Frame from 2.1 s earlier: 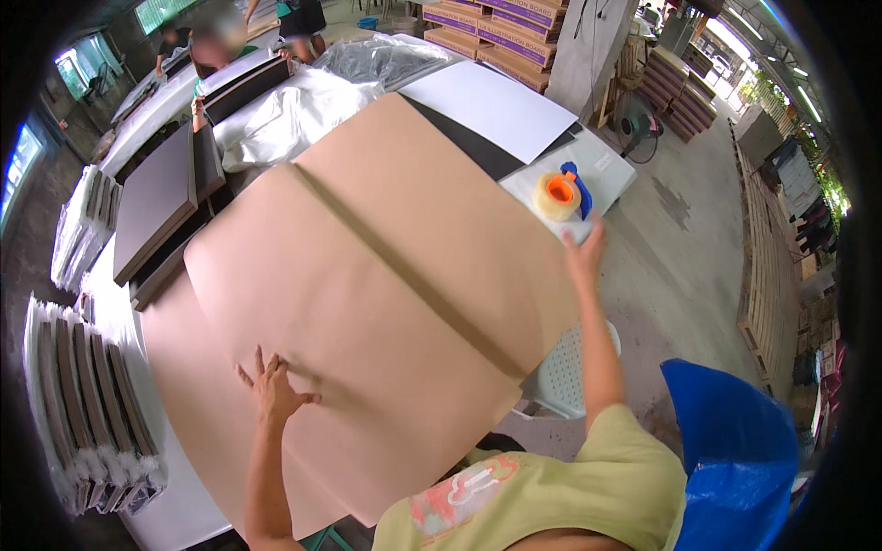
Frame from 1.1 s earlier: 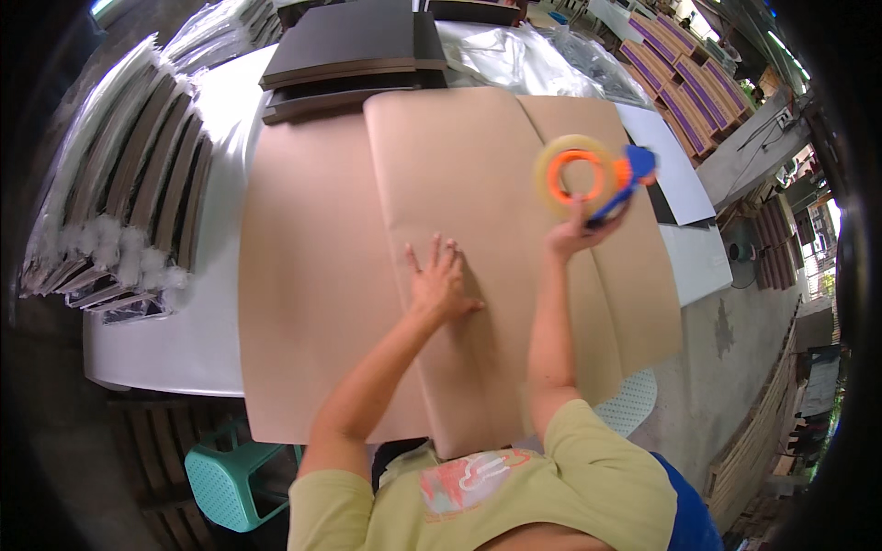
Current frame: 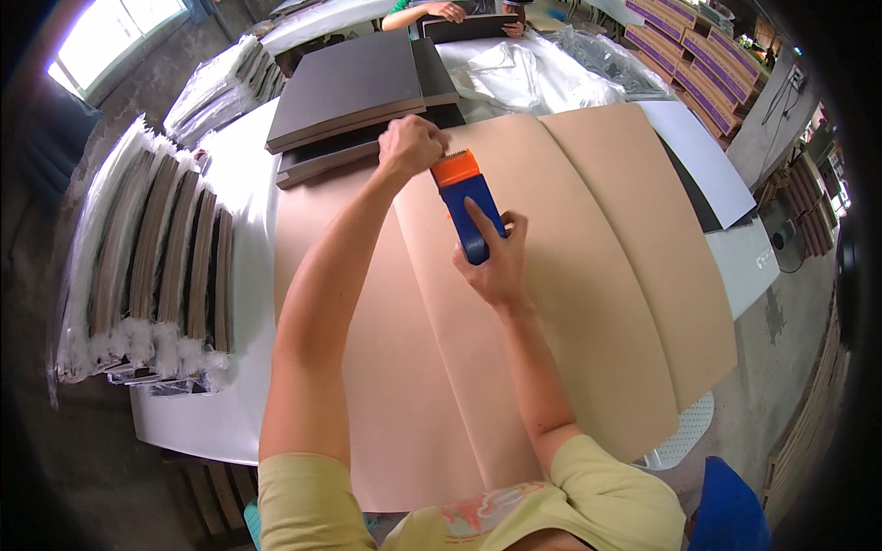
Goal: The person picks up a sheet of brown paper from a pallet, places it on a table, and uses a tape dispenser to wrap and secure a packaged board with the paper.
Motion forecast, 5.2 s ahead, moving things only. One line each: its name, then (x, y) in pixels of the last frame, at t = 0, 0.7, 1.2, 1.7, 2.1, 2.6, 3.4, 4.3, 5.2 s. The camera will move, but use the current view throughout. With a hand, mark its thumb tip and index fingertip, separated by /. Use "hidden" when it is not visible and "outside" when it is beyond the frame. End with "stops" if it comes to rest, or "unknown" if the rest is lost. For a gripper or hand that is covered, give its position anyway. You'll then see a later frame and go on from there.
blue and orange tape dispenser: (469, 207) (484, 290) (491, 306) (514, 441) (568, 484) (712, 360) (716, 304) stops
board wrapped in brown paper: (537, 282) (526, 269) (531, 280) (547, 306) (535, 308) (524, 299) (568, 353) (546, 347) (564, 344)
left hand: (440, 137)/(438, 141) (469, 228)/(446, 202) (489, 259)/(507, 234) (504, 272)/(496, 223) (507, 291)/(501, 227) (556, 441)/(564, 405) (526, 470)/(551, 405) (473, 443)/(516, 424) (469, 445)/(452, 413)
right hand: (464, 250)/(474, 208) (473, 286)/(482, 262) (478, 284)/(488, 269) (528, 430)/(537, 408) (546, 465)/(554, 472) (739, 358)/(728, 344) (629, 469)/(623, 472) (578, 456)/(590, 446) (656, 380)/(642, 338)

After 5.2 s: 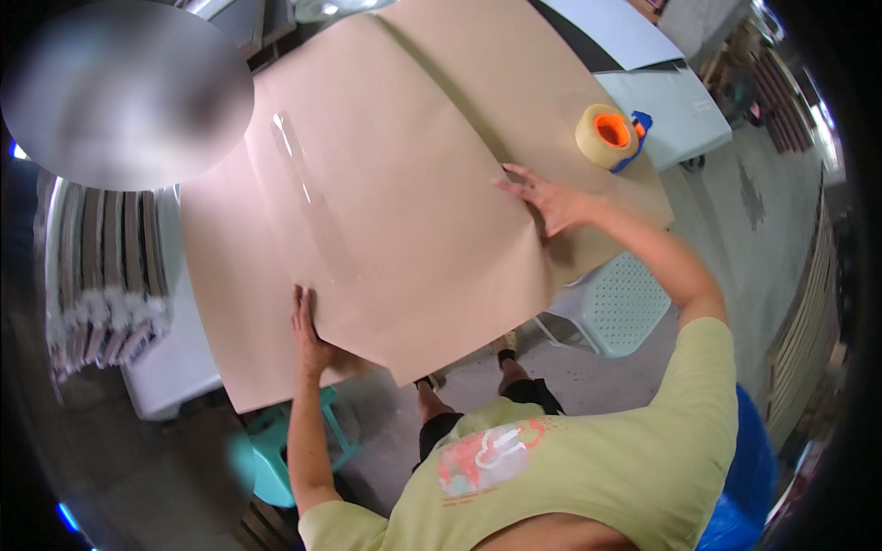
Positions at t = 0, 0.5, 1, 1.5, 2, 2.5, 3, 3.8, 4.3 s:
board wrapped in brown paper: (393, 200) (397, 212) (401, 237) (390, 228) (403, 213) (369, 220) (377, 205) (399, 195) (396, 188)
left hand: (340, 324)/(307, 289) (347, 320)/(313, 282) (355, 318)/(320, 307) (428, 395)/(427, 386) (339, 295)/(317, 305) (389, 368)/(359, 347) (396, 311)/(372, 262) (424, 294)/(419, 253) (451, 271)/(457, 228)
right hand: (548, 236)/(500, 182) (538, 217)/(507, 210) (529, 221)/(537, 188) (584, 272)/(577, 259) (528, 235)/(554, 198) (457, 230)/(454, 172) (417, 285)/(379, 251) (527, 230)/(497, 202) (510, 253)/(483, 250)

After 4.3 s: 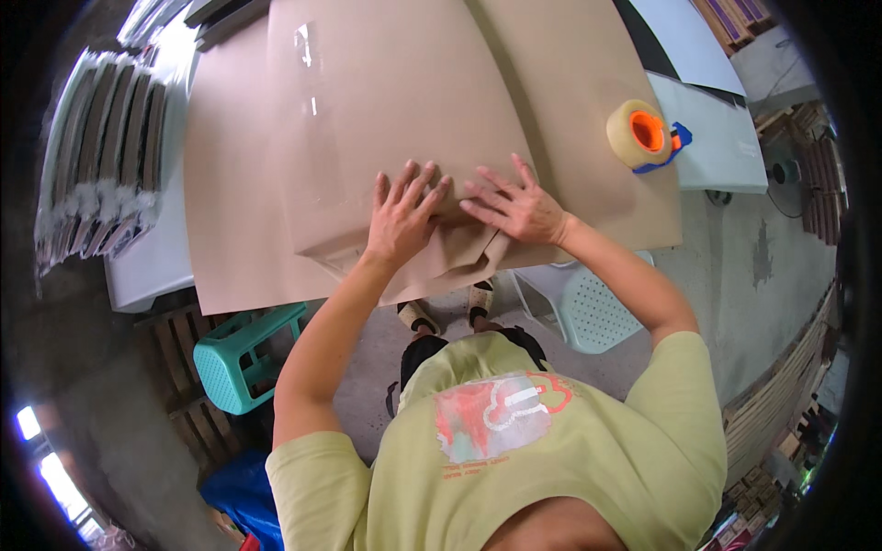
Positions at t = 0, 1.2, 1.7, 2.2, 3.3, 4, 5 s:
blue and orange tape dispenser: (644, 135) (644, 135) (644, 135) (644, 135) (640, 124) (304, 220) (353, 206)
board wrapped in brown paper: (393, 124) (379, 127) (383, 115) (372, 106) (374, 95) (351, 118) (354, 110)
left hand: (431, 219)/(446, 178) (327, 219)/(325, 222) (326, 210)/(320, 212) (407, 209)/(376, 178) (384, 170)/(339, 169) (289, 219)/(319, 170) (329, 182)/(289, 187)
right hand: (495, 216)/(468, 206) (508, 187)/(503, 182) (492, 169)/(501, 159) (492, 180)/(500, 157) (639, 120)/(646, 117) (346, 177)/(294, 183) (375, 181)/(355, 175)

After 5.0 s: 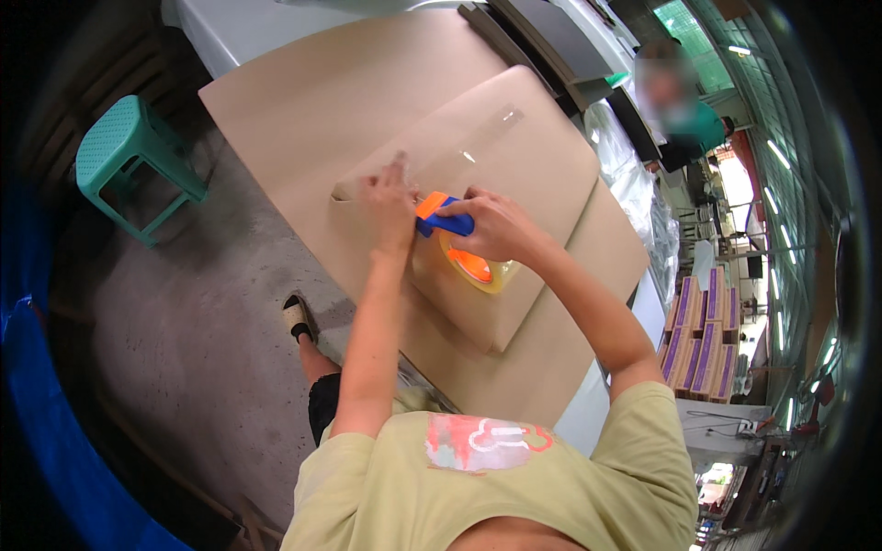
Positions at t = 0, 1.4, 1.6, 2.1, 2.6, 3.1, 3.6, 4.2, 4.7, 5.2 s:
blue and orange tape dispenser: (464, 242) (597, 357) (591, 374) (568, 377) stops
board wrapped in brown paper: (489, 193) (479, 212) (479, 206) (484, 193) (478, 180) (468, 149) (435, 159) (471, 187) (469, 167) (472, 176)
left hand: (414, 191)/(400, 156) (417, 208)/(423, 181) (420, 216)/(419, 179) (403, 135)/(389, 134) (432, 115)/(409, 114) (425, 127)/(474, 125) (335, 120)/(331, 124) (398, 81)/(410, 88) (319, 121)/(343, 87) (332, 151)/(366, 99)
right hand: (458, 240)/(448, 219) (571, 353)/(573, 342) (599, 353)/(586, 349) (566, 362)/(569, 358) (429, 315)/(427, 317) (393, 99)/(398, 97) (503, 153)/(516, 160) (526, 285)/(514, 277) (442, 331)/(486, 317) (442, 305)/(498, 288)

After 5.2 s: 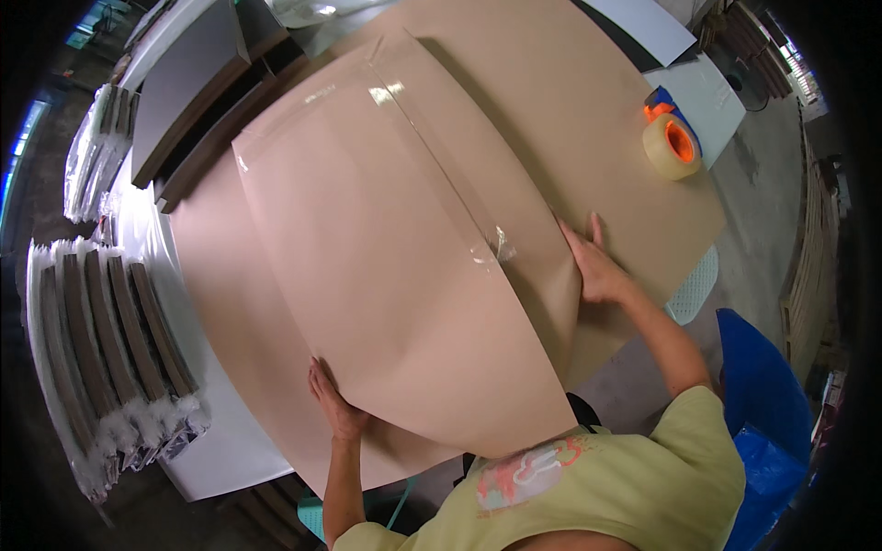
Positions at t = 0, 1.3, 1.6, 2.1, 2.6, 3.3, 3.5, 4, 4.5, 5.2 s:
board wrapped in brown paper: (407, 234) (411, 260) (403, 270) (397, 273) (385, 282) (383, 251) (373, 248) (396, 252) (398, 240) (395, 241)
left hand: (375, 386)/(313, 361) (339, 346)/(309, 348) (345, 337)/(314, 349) (391, 467)/(356, 459) (373, 293)/(327, 259) (402, 342)/(397, 300) (440, 337)/(401, 280) (449, 334)/(417, 278) (481, 328)/(452, 264) (454, 310)/(453, 266)
right hand: (561, 287)/(555, 213) (557, 226)/(571, 204) (549, 324)/(567, 284) (453, 127)/(445, 80) (450, 319)/(417, 297) (471, 305)/(422, 295) (462, 328)/(421, 289) (535, 282)/(501, 226) (547, 275)/(503, 233) (503, 272)/(459, 246)

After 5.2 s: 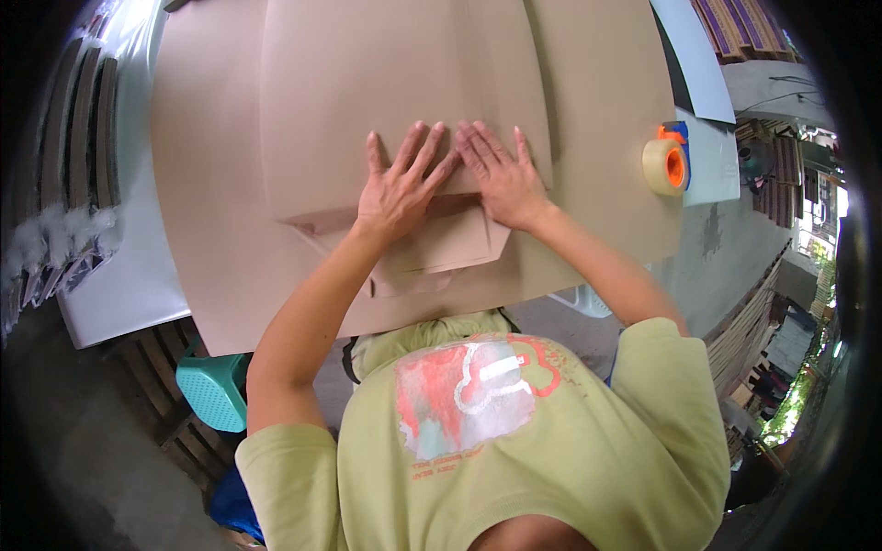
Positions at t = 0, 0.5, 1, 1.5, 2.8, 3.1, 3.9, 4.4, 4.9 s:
board wrapped in brown paper: (402, 103) (406, 84) (418, 87) (423, 83) (390, 77) (410, 84) (409, 72) (396, 74) (395, 64)
left hand: (423, 192)/(445, 151) (356, 207)/(361, 159) (427, 176)/(442, 134) (425, 198)/(450, 141) (418, 188)/(451, 155) (418, 187)/(446, 156) (285, 200)/(308, 172) (340, 194)/(346, 178) (362, 176)/(325, 127)
right hand: (484, 180)/(461, 136) (486, 181)/(461, 141) (470, 185)/(456, 147) (516, 191)/(496, 162) (482, 193)/(461, 138) (495, 264)/(461, 244) (472, 192)/(468, 181) (482, 184)/(496, 162) (478, 173)/(503, 163)

